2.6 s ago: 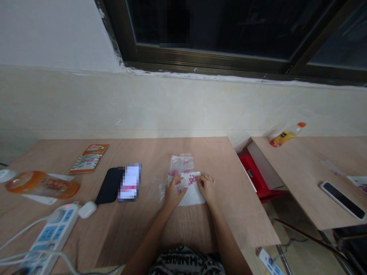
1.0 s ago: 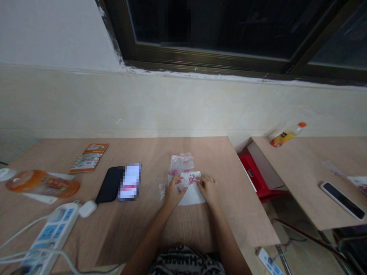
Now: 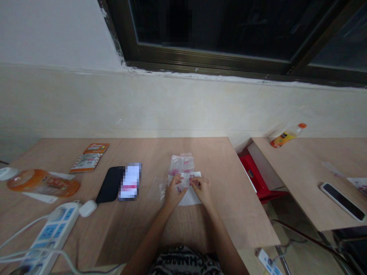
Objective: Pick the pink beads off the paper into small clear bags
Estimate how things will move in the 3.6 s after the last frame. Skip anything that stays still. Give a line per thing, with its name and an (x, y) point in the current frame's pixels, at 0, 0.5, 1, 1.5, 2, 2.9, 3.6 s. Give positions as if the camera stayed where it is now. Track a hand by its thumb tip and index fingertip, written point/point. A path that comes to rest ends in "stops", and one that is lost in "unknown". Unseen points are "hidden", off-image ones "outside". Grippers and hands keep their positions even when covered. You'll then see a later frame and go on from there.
left hand: (186, 187)/(180, 175) (185, 188)/(181, 175) (185, 188)/(181, 175) (185, 188)/(181, 175) (186, 188)/(181, 175) (180, 181)/(179, 175) (180, 181)/(178, 177)
right hand: (191, 181)/(190, 182) (194, 181)/(192, 181) (196, 183)/(196, 183) (193, 181)/(193, 182) (188, 182)/(186, 183) (195, 182)/(194, 182) (186, 188)/(187, 185)

